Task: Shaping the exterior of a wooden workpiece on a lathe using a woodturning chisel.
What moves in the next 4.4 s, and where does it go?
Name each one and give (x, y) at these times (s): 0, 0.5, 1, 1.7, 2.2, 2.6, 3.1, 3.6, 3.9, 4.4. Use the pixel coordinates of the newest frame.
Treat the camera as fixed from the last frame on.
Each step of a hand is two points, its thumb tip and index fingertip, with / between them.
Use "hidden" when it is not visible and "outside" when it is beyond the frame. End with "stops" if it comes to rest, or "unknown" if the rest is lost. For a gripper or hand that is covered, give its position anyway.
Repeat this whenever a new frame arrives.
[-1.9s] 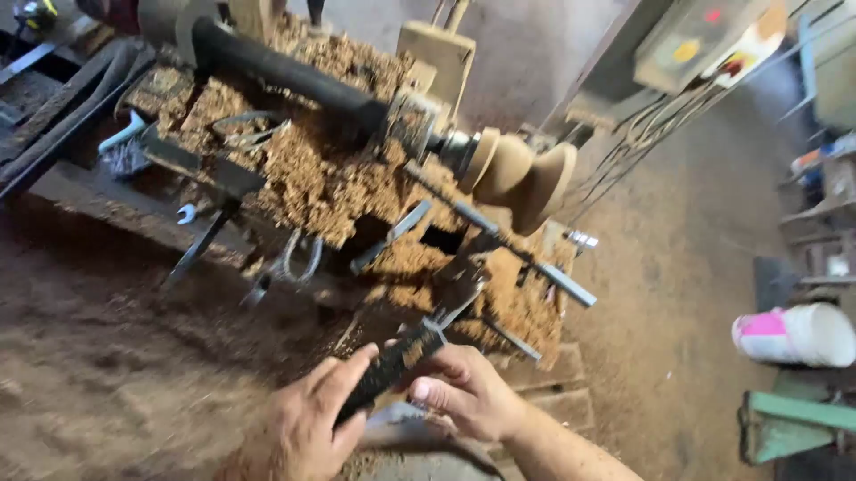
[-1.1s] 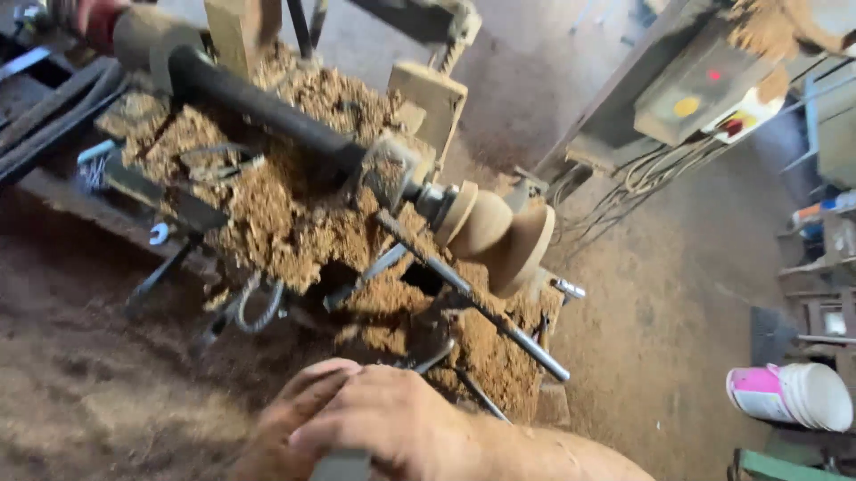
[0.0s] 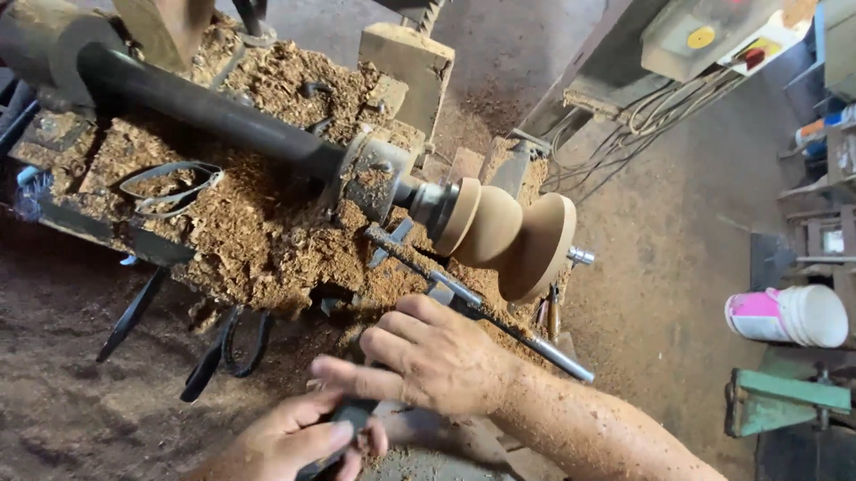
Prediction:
flat dark steel woodturning chisel: (374, 390) (382, 361) (395, 351) (397, 345) (397, 347) (392, 350) (388, 350) stops
left hand: (351, 429)/(377, 451) (368, 400)/(365, 356) (391, 393)/(385, 355) (384, 383)/(376, 348) (390, 389)/(380, 353) (387, 397)/(374, 361) (380, 392)/(368, 357) (382, 397)/(371, 356) (380, 399)/(370, 353) (384, 393)/(375, 346)
right hand: (365, 372)/(318, 362) (374, 323)/(353, 309) (390, 309)/(374, 298) (394, 307)/(376, 292) (394, 311)/(377, 290) (394, 316)/(375, 292) (381, 328)/(366, 300) (374, 308)/(362, 293) (375, 307)/(354, 296) (377, 309)/(354, 284)

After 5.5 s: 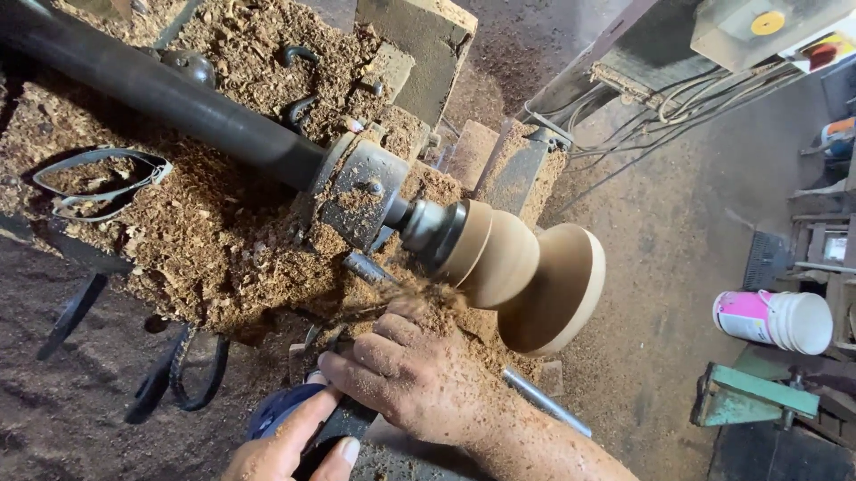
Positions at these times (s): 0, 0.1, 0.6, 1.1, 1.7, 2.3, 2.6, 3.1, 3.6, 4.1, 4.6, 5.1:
right hand: (348, 417)/(324, 361) (337, 385)/(322, 358) (327, 421)/(316, 350) (346, 437)/(322, 354) (330, 417)/(314, 356) (332, 425)/(318, 355) (340, 406)/(325, 361) (331, 404)/(320, 359) (322, 410)/(313, 355) (320, 401)/(311, 353) (319, 388)/(306, 348) (315, 392)/(300, 347)

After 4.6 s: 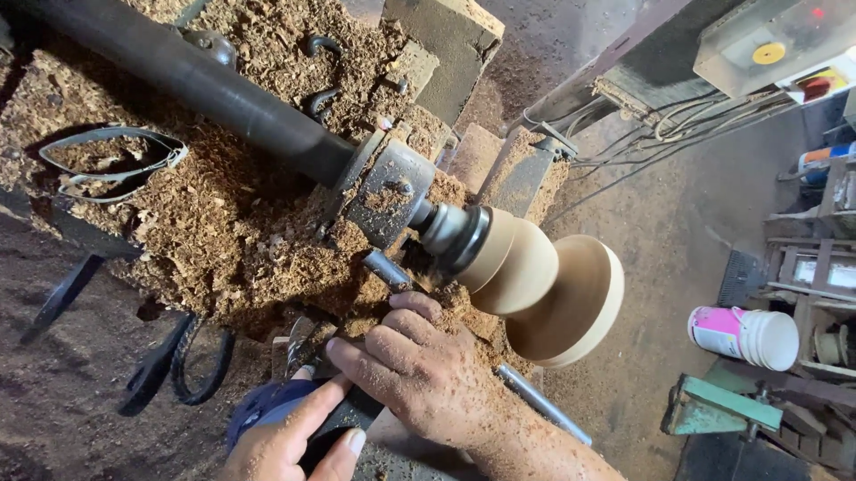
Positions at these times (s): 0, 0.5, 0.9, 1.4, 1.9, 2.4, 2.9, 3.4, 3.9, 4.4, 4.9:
flat dark steel woodturning chisel: (361, 402) (363, 401) (359, 410) (295, 454) (443, 457) (489, 403) (485, 384) (481, 379) stops
left hand: (356, 436)/(350, 371) (360, 438)/(349, 371) (356, 433)/(352, 377) outside/(364, 464) (361, 390)/(397, 418) (472, 373)/(484, 406) (468, 344)/(477, 378) (470, 339)/(475, 377) stops
right hand: (349, 388)/(332, 345) (346, 392)/(326, 344) (356, 390)/(322, 361) outside outside outside/(501, 418) (497, 466)/(497, 403) stops

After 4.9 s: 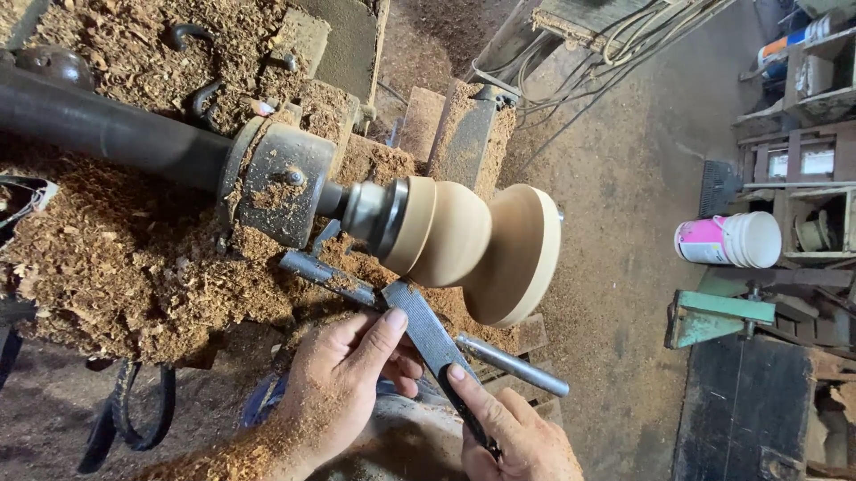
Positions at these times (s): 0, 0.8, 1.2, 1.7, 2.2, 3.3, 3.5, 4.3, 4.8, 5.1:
flat dark steel woodturning chisel: (433, 347) (436, 348) (435, 347) (435, 346) (436, 346) (394, 401) (395, 405) (342, 352) stops
left hand: (400, 315)/(418, 354) (401, 313)/(416, 359) (401, 311)/(410, 360) (402, 314)/(408, 356) (402, 312)/(410, 356) (382, 444)/(410, 412) (375, 452)/(383, 358) (302, 431)/(305, 359) stops
right hand: (480, 431)/(462, 369) (484, 429)/(462, 369) (487, 431)/(462, 366) (491, 424)/(463, 367) (483, 425)/(463, 369) outside/(416, 394) (408, 451)/(393, 463) (382, 339)/(377, 355) (384, 336)/(353, 358) (383, 334)/(383, 375)

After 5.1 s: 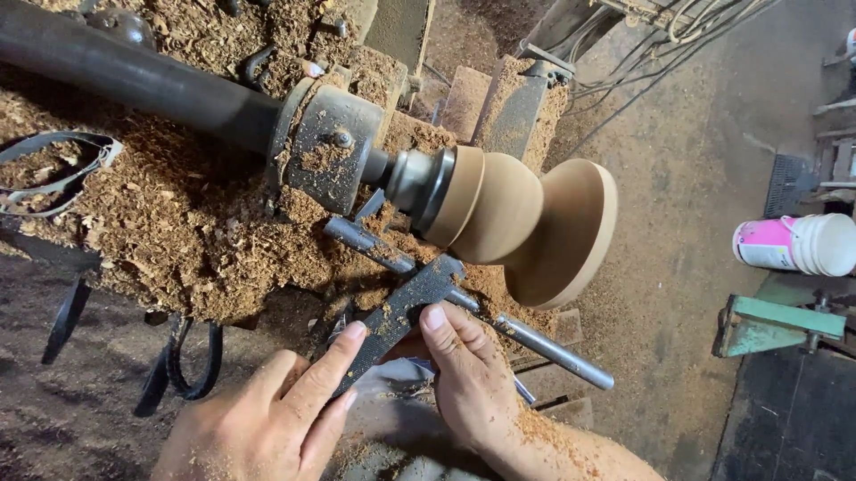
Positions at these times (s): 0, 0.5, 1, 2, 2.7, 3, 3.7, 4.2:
flat dark steel woodturning chisel: (388, 322) (387, 321) (386, 321) (386, 393) (430, 408) (438, 415) stops
left hand: (346, 396)/(352, 323) (349, 392)/(353, 325) (350, 393)/(353, 324) (390, 445)/(364, 374) (445, 446)/(401, 388) (450, 444)/(412, 382) stops
right hand: (427, 310)/(423, 351) (425, 306)/(419, 347) (424, 305)/(392, 340) outside/(350, 400) (419, 402)/(399, 391) (423, 406)/(412, 399) (434, 401)/(419, 395) (432, 407)/(419, 396)

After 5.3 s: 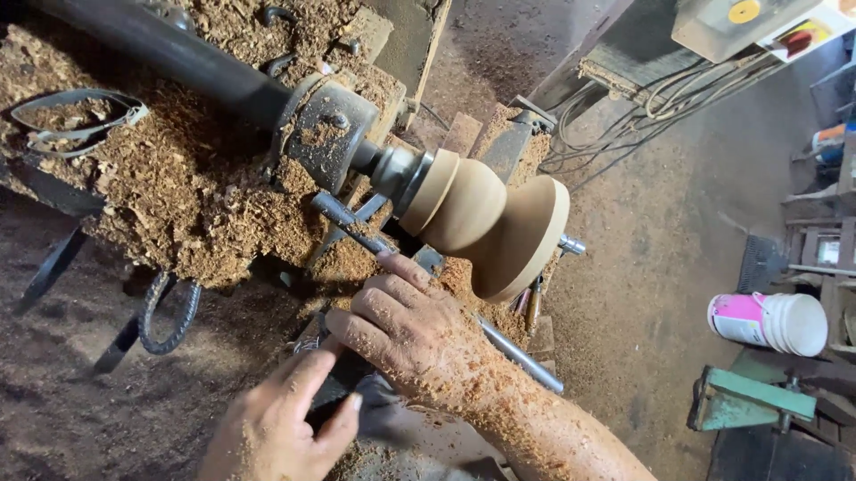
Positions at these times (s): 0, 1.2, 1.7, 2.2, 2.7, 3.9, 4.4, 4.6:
flat dark steel woodturning chisel: (358, 358) (309, 276) (309, 278) (309, 277) (307, 275) (368, 351) (380, 351) (376, 348)
left hand: (354, 403)/(338, 353) (295, 300)/(303, 246) (293, 308)/(300, 246) (294, 311)/(298, 251) (293, 306)/(298, 252) (350, 393)/(359, 321) (358, 389)/(360, 337) (353, 384)/(355, 336)
right hand: (348, 327)/(330, 315) (351, 326)/(318, 275) (349, 307)/(317, 278) (346, 300)/(317, 276) (350, 299)/(317, 275) (385, 336)/(353, 308) (404, 335)/(364, 312) (396, 332)/(362, 310)

